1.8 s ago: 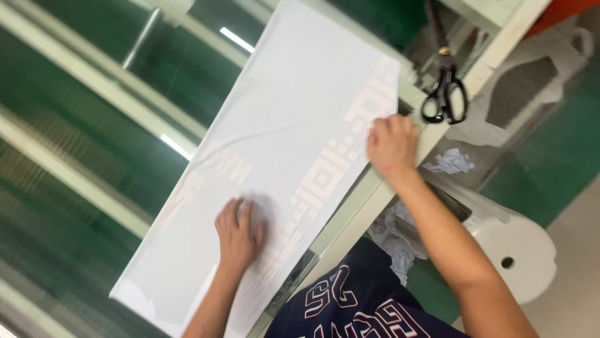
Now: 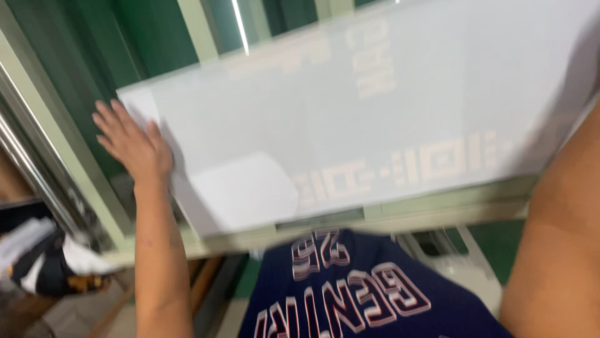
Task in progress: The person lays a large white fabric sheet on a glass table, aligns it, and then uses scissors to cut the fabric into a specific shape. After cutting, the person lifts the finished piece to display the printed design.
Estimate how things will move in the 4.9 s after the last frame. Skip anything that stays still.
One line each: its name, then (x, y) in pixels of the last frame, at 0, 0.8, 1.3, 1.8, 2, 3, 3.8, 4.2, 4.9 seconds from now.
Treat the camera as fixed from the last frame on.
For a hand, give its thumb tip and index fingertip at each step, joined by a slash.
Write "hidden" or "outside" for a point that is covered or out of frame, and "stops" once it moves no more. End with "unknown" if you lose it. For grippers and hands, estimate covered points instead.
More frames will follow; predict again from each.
white printed fabric sheet: (375, 113) (168, 261) (168, 261) (168, 261) (168, 261) (168, 261) (174, 214) (172, 201) (178, 188)
black tailor's scissors: hidden hidden (416, 254) (283, 274) (275, 264) (277, 255) stops
left hand: (154, 120)/(113, 98) (221, 210)/(196, 187) (153, 157)/(131, 137) (212, 202)/(207, 180) (223, 223)/(219, 198) (222, 228)/(219, 201) (208, 227)/(203, 200) (194, 228)/(189, 202) (185, 232)/(179, 206)

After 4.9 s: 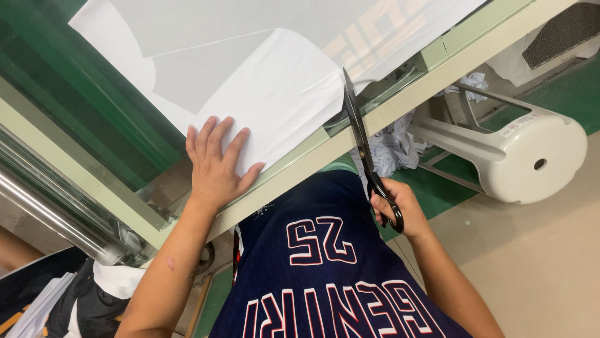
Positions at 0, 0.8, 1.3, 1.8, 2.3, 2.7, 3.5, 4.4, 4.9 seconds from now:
white printed fabric sheet: (262, 47) (267, 47) (290, 56) (333, 32) (348, 14) (348, 10) (348, 0) outside outside
black tailor's scissors: (366, 155) (379, 153) (381, 147) (376, 146) (377, 129) (375, 124) (364, 107) (377, 83) (363, 54)
left hand: (261, 165)/(245, 132) (260, 167)/(244, 135) (253, 178)/(238, 147) (279, 162)/(263, 147) (317, 145)/(307, 129) unknown
right hand: (371, 199)/(376, 203) (387, 196)/(399, 200) (393, 190)/(411, 191) (394, 188)/(416, 184) (402, 172)/(411, 168) (397, 165)/(414, 161) (392, 146)/(409, 141) (411, 121)/(436, 106) (410, 74)/(429, 63)

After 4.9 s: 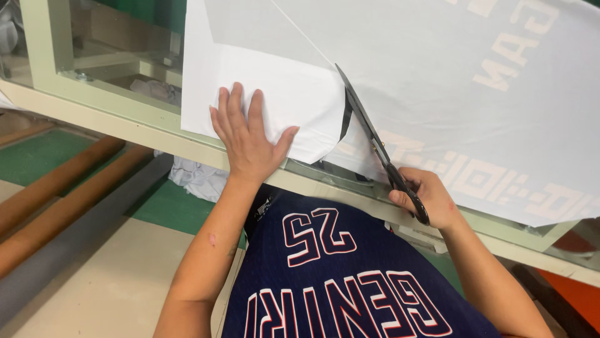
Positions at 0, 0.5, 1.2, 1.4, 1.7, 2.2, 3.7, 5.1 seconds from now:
white printed fabric sheet: (441, 94) (444, 95) (444, 93) (449, 93) (452, 97) (453, 91) (452, 65) (450, 45)
black tailor's scissors: (380, 148) (382, 145) (383, 144) (389, 141) (395, 138) (397, 135) (406, 99) (382, 77)
right hand: (388, 195)/(401, 197) (393, 193)/(404, 196) (392, 191)/(406, 195) (398, 188)/(420, 190) (407, 187)/(434, 188) (411, 185)/(434, 182) (439, 148)/(465, 131) (418, 126)/(435, 106)

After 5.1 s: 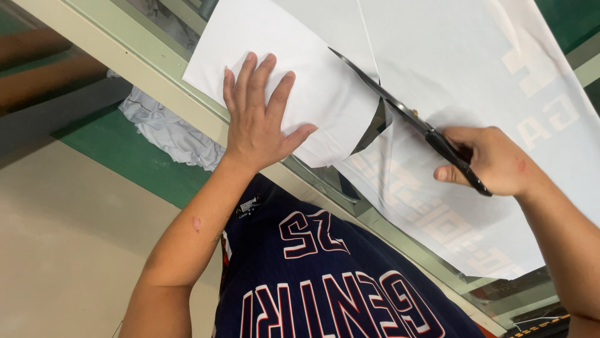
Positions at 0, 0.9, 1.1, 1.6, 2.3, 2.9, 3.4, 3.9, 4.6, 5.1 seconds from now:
white printed fabric sheet: (469, 103) (466, 84) (469, 80) (463, 71) (468, 67) (458, 113) (458, 113) (458, 113) (449, 139) (436, 136)
black tailor's scissors: (412, 116) (383, 87) (383, 83) (366, 69) (355, 62) (344, 92) (306, 178) (228, 131) (265, 128) (266, 118)
large white fabric offcut: hidden hidden hidden hidden (272, 79) (265, 109) (186, 109) hidden hidden hidden
left hand: (315, 128)/(291, 75) (314, 125)/(290, 71) (313, 125)/(288, 71) (309, 122)/(285, 69) (305, 122)/(281, 69) (258, 131)/(254, 125) (199, 92)/(204, 77) (246, 6)/outside (274, 9)/(273, 0) (268, 4)/outside
right hand: (430, 178)/(447, 162) (403, 146)/(436, 140) (402, 145)/(431, 133) (385, 131)/(415, 119) (375, 124)/(399, 116) (351, 142)/(376, 138) (285, 225)/(302, 216) (188, 162)/(208, 173) (225, 169)/(234, 180) (228, 158)/(239, 171)

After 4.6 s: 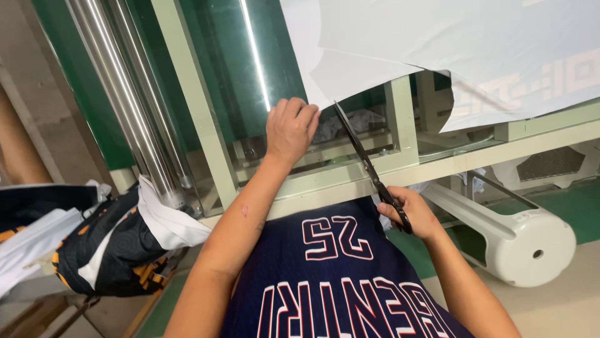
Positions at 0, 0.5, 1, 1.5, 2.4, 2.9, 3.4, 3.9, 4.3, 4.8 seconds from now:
white printed fabric sheet: (469, 42) (458, 52) (453, 56) (449, 54) (448, 57) (449, 53) (462, 44) (462, 44) (469, 34) (458, 43)
black tailor's scissors: (367, 165) (362, 160) (362, 156) (365, 159) (350, 140) (341, 129) (337, 127) (448, 176) (509, 187) (546, 175)
left hand: (318, 113)/(316, 110) (315, 114)/(311, 111) (314, 114)/(311, 111) (313, 115)/(310, 111) (314, 116)/(310, 112) (313, 116)/(310, 112) (310, 125)/(306, 123) (291, 180)/(293, 180) outside outside
right hand: (376, 206)/(386, 210) (371, 197)/(383, 201) (370, 195)/(385, 197) (376, 198)/(389, 199) (361, 176)/(376, 180) (353, 166)/(367, 171) (350, 167)/(363, 170) (431, 207)/(429, 213) (487, 201)/(480, 205) (531, 192)/(522, 198)

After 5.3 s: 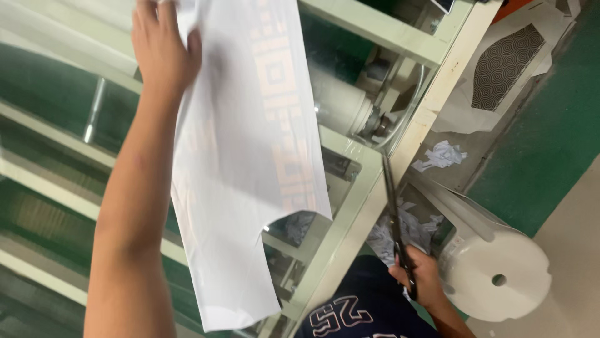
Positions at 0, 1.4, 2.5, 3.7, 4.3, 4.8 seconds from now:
white printed fabric sheet: (244, 150) (257, 228) (261, 237) (265, 223) (270, 210) (265, 189)
black tailor's scissors: (395, 225) outside outside (321, 319) (326, 309) (328, 306)
left hand: (191, 31)/(175, 2) (251, 331)/(243, 316) stops
right hand: (389, 268)/(398, 267) outside outside outside outside outside/(369, 334)

